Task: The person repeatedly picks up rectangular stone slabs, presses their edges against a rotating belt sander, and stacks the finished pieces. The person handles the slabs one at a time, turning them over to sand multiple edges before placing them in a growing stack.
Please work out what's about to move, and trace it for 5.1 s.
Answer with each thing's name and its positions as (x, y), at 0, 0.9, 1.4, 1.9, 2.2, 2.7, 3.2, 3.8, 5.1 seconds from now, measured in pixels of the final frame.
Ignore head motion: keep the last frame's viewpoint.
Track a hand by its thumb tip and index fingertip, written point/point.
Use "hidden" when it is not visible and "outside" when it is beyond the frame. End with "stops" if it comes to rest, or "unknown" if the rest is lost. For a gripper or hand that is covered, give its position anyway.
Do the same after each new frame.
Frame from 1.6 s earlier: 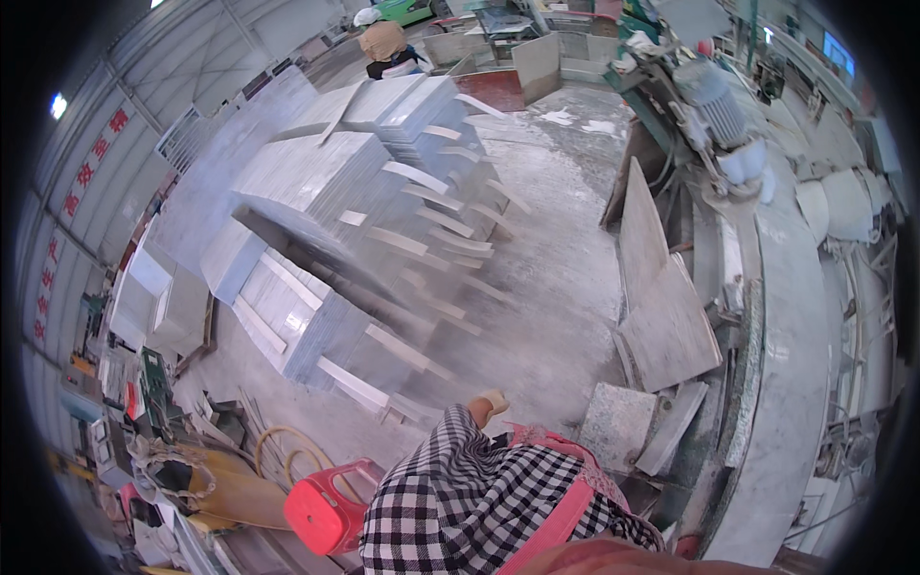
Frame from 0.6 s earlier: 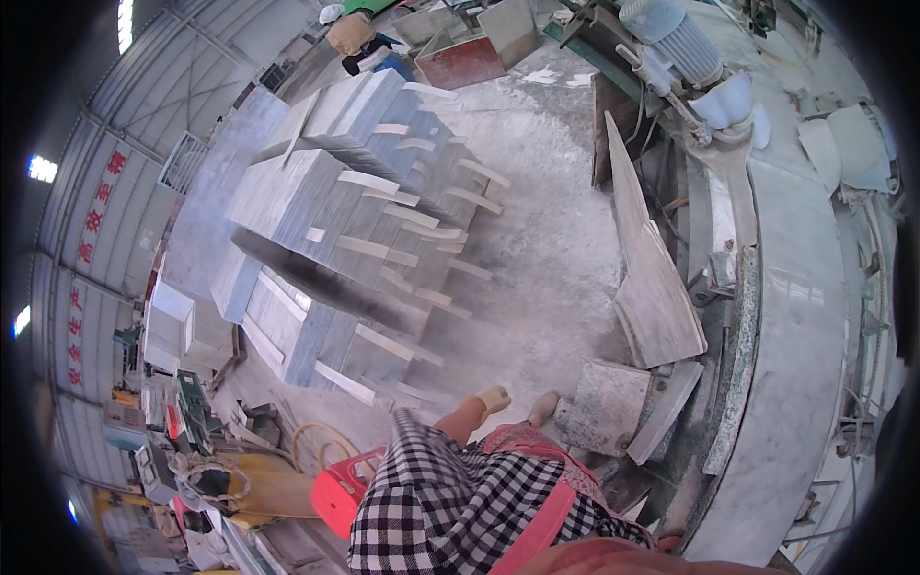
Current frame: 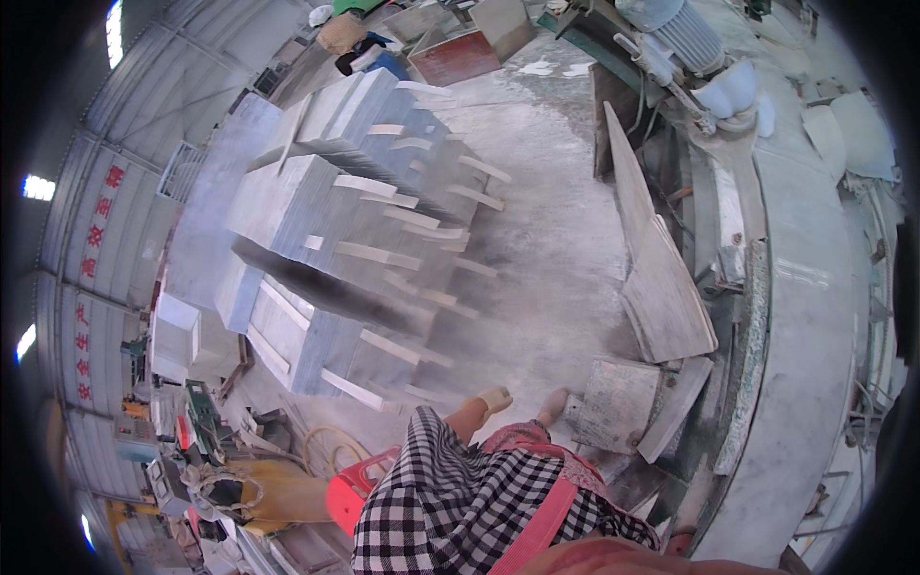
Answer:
bunch of white marble slabs: hidden outside outside (747, 561) (755, 563) (758, 559) (767, 535) (775, 532) (784, 534)
left hand: (512, 399)/(508, 396) (730, 549)/(762, 528) (738, 551)/(773, 528) (769, 541)/(767, 532) (762, 543)/(777, 528) (772, 508)/(794, 487) (783, 522)/(782, 519) (781, 468)/(804, 440) (812, 413)/(818, 397)
right hand: (744, 548)/(753, 546) outside outside (741, 568)/(753, 564) (746, 565)/(750, 568) (739, 567)/(749, 568) (764, 540)/(777, 541) (762, 536)/(768, 541) (770, 541)/(769, 546)

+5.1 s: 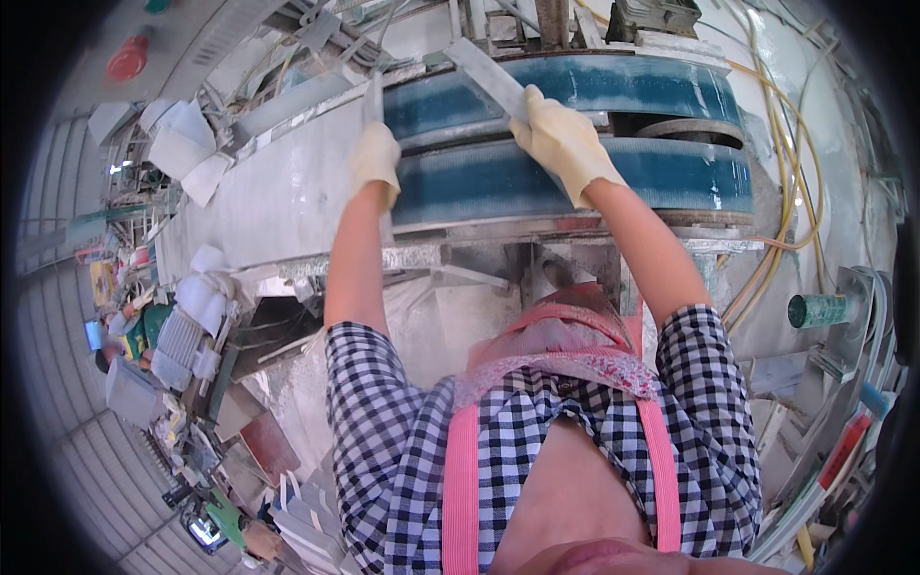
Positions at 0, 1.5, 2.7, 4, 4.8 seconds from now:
bunch of white marble slabs: (505, 99) (529, 90) (520, 152) (562, 167) (528, 278)
left hand: (386, 137)/(374, 134) (337, 142)/(337, 136) (489, 172)/(481, 132) (492, 208)/(458, 166) (492, 348)/(472, 311)
right hand: (518, 120)/(534, 104) (535, 128)/(565, 103) (557, 182)/(540, 131) (628, 178)/(631, 126) (595, 218)/(581, 197)

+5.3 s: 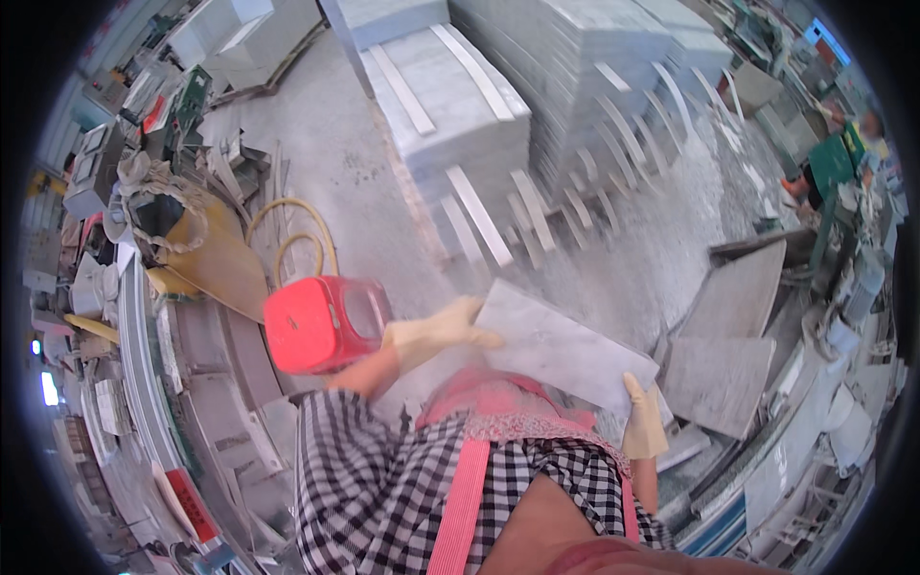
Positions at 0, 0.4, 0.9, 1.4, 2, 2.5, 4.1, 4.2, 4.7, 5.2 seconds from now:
bunch of white marble slabs: (565, 349) (453, 230) (398, 125) (333, 81) (392, 13) (403, 16) (410, 16) (410, 13) (403, 8) (398, 8)
left hand: (502, 347)/(507, 320) (397, 275)/(398, 255) (357, 186)/(362, 174) (309, 122)/(320, 120) (375, 70)/(366, 63) (383, 69)/(369, 60) (370, 54)/(372, 58) (366, 52)/(371, 57) (368, 56)/(379, 57) (343, 91)/(351, 100)
right hand: (623, 389)/(634, 370) (536, 236)/(540, 231) (477, 140)/(486, 142) (393, 90)/(425, 105) (441, 22)/(451, 18) (449, 25)/(457, 16) (469, 16)/(480, 25) (466, 14)/(478, 22) outside/(477, 8) (473, 28)/(484, 29)

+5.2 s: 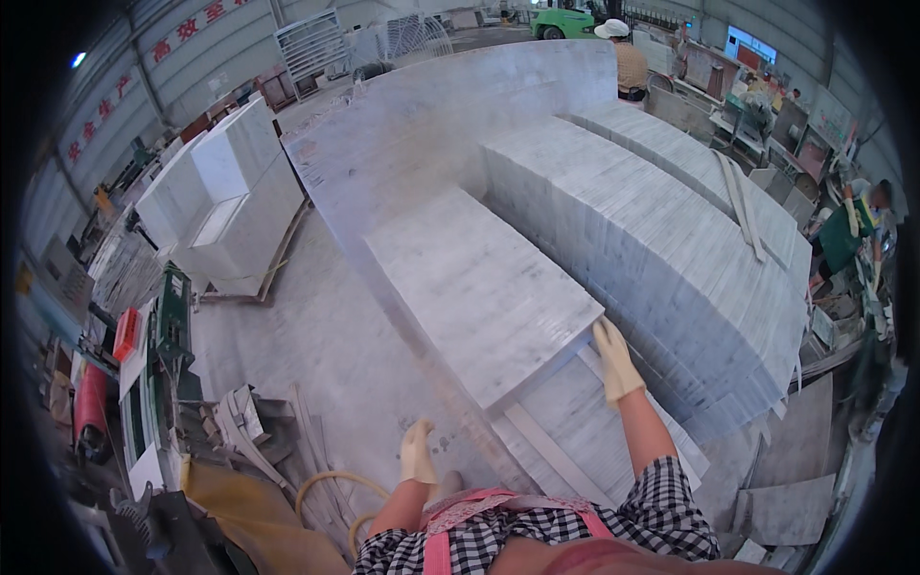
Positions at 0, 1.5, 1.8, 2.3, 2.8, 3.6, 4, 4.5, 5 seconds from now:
left hand: (420, 424)/(426, 421) (419, 435)/(415, 438) (465, 460)/(474, 452) (521, 554)/(531, 550) (562, 551)/(559, 546) (585, 510)/(576, 509) (581, 494)/(577, 492) (682, 477)/(676, 476) (704, 462)/(697, 458)
right hand: (597, 329)/(598, 316) (576, 512)/(568, 511) outside outside outside outside outside outside outside

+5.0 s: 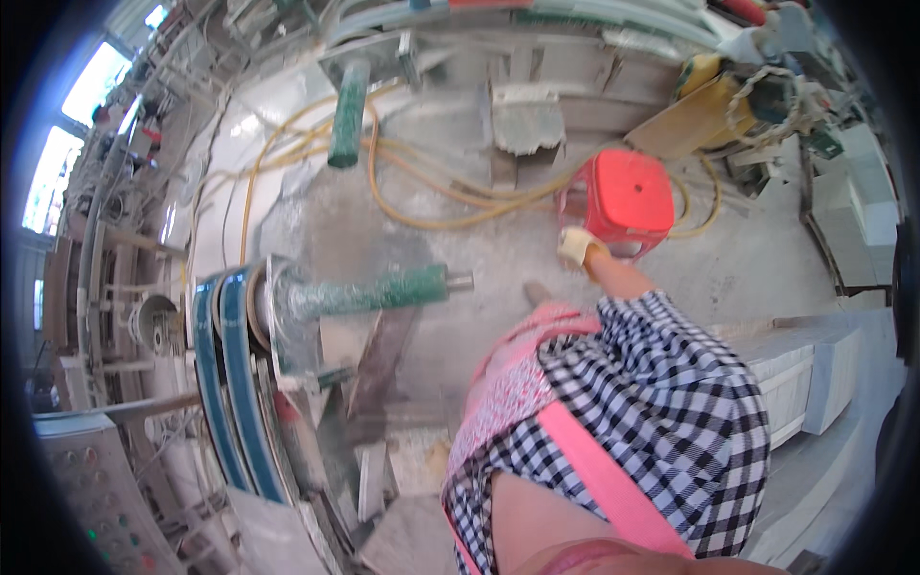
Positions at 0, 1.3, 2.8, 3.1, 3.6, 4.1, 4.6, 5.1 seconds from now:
marble slab with broken corner: (267, 520) (267, 520) (267, 520) (267, 520) (267, 520) (267, 520) (207, 500) (199, 501)
small triangular marble fragment: hidden hidden (236, 516) (299, 542) (301, 504) hidden hidden hidden
left hand: (415, 433)/(422, 434) (495, 529)/(502, 525) (431, 562)/(441, 554) (434, 565)/(443, 556) (478, 557)/(486, 548) (413, 568)/(423, 560) (462, 549)/(469, 539) (438, 558)/(446, 549)
right hand: (557, 254)/(558, 251) (332, 391)/(338, 391) (229, 510)/(216, 498) (289, 539)/(275, 530) (290, 496)/(303, 499) (199, 480)/(196, 464) (191, 466)/(199, 462) (195, 485)/(197, 479)

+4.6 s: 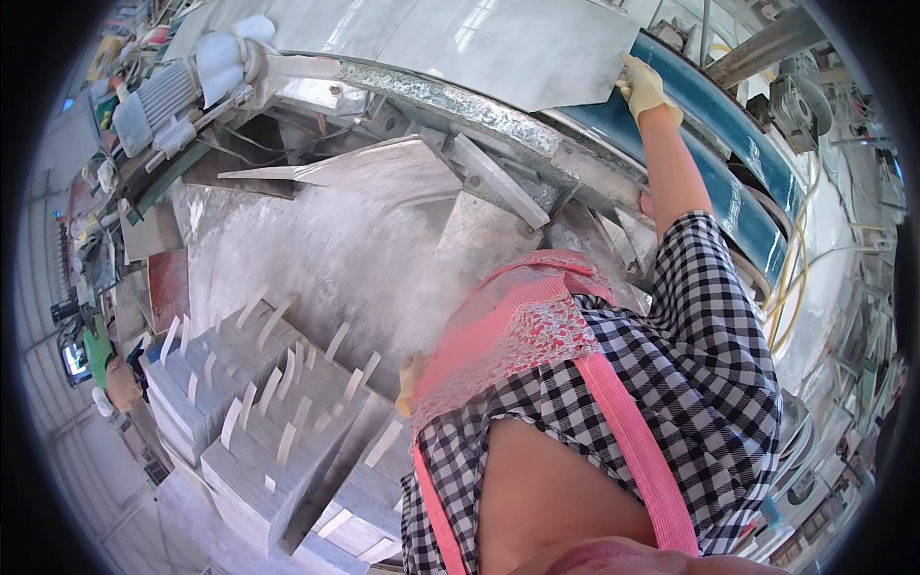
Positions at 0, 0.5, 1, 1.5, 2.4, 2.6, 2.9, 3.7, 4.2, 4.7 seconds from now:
marble slab with broken corner: (578, 57) (594, 57) (510, 104) (508, 150) (509, 168) stops
white marble slab: (496, 43) (496, 43) (496, 43) (496, 43) (496, 43) (496, 43) (496, 43) (496, 43) (580, 50) (581, 41)
left hand: (420, 348)/(429, 353) (419, 332)/(423, 333) (410, 313)/(415, 312) (426, 360)/(432, 366) (416, 371)/(419, 372) (409, 353)/(413, 356) (413, 315)/(416, 315) (436, 349)/(439, 352) (445, 338)/(449, 339) (433, 327)/(438, 328)
right hand: (621, 49)/(618, 59) (608, 51)/(606, 51) (526, 113)/(537, 107) (529, 166)/(534, 164) (521, 169)/(524, 163) (523, 164)/(526, 157) (561, 159)/(550, 164) (579, 43)/(593, 31) (608, 30)/(620, 37) (579, 30)/(576, 23)

